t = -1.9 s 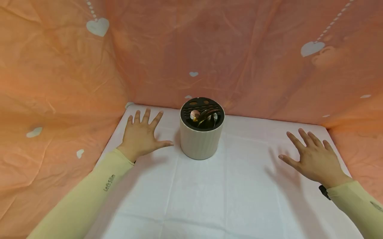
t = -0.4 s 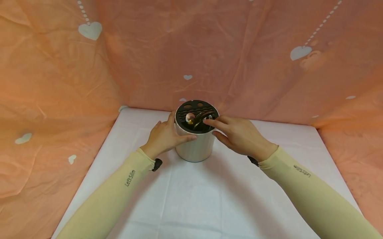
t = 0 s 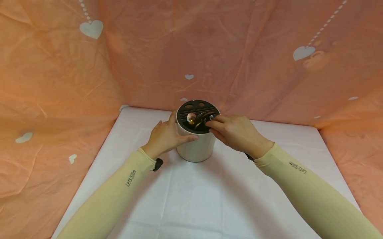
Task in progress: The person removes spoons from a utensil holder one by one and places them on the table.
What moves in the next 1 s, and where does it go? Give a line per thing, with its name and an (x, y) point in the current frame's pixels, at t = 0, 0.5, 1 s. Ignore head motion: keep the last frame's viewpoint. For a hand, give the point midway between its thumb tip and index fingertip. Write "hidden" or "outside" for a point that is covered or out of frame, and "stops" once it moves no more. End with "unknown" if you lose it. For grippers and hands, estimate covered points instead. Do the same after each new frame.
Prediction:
silver spoon with black handle: (209, 119) (209, 116) (224, 106)
right hand: (207, 128) (210, 117) (242, 91)

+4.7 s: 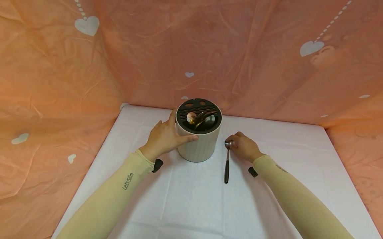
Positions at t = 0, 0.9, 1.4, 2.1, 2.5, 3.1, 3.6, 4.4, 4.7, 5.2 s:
long gold spoon: hidden (206, 116) (206, 116) (206, 116) (205, 115) (211, 113) (230, 105) (245, 124) (250, 136) (249, 156)
right hand: (226, 145) (241, 132) (232, 120) (212, 122) (209, 120) (220, 104) (248, 85) (256, 101) (257, 114) (249, 135)

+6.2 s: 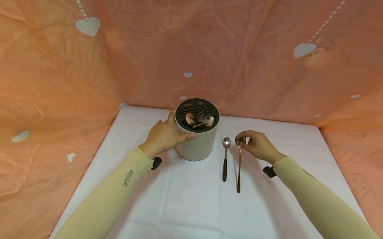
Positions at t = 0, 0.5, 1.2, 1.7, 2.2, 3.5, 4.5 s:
right hand: (236, 142) (234, 142) (234, 142) (234, 143) (235, 143) (229, 122) (202, 120)

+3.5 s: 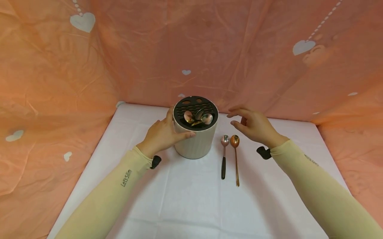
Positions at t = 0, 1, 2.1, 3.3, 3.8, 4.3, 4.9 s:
silver spoon with patterned white handle: (199, 114) (199, 115) (202, 107) (230, 89) (244, 92) (248, 121) (251, 142)
right hand: (228, 120) (201, 118) (203, 103) (242, 67) (254, 69) (250, 103) (249, 123)

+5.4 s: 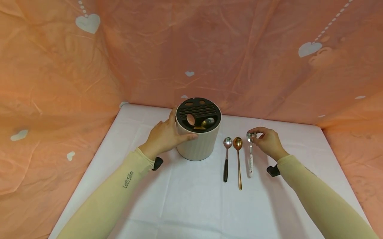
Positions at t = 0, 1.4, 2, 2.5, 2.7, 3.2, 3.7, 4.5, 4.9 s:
right hand: (248, 136) (244, 143) (244, 144) (247, 140) (248, 135) (240, 124) (221, 123) (209, 125) (208, 119)

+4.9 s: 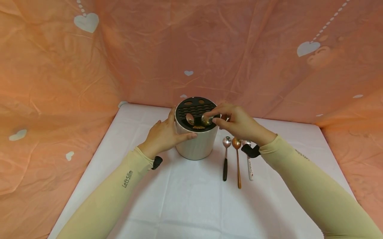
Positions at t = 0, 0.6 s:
right hand: (208, 119) (222, 107)

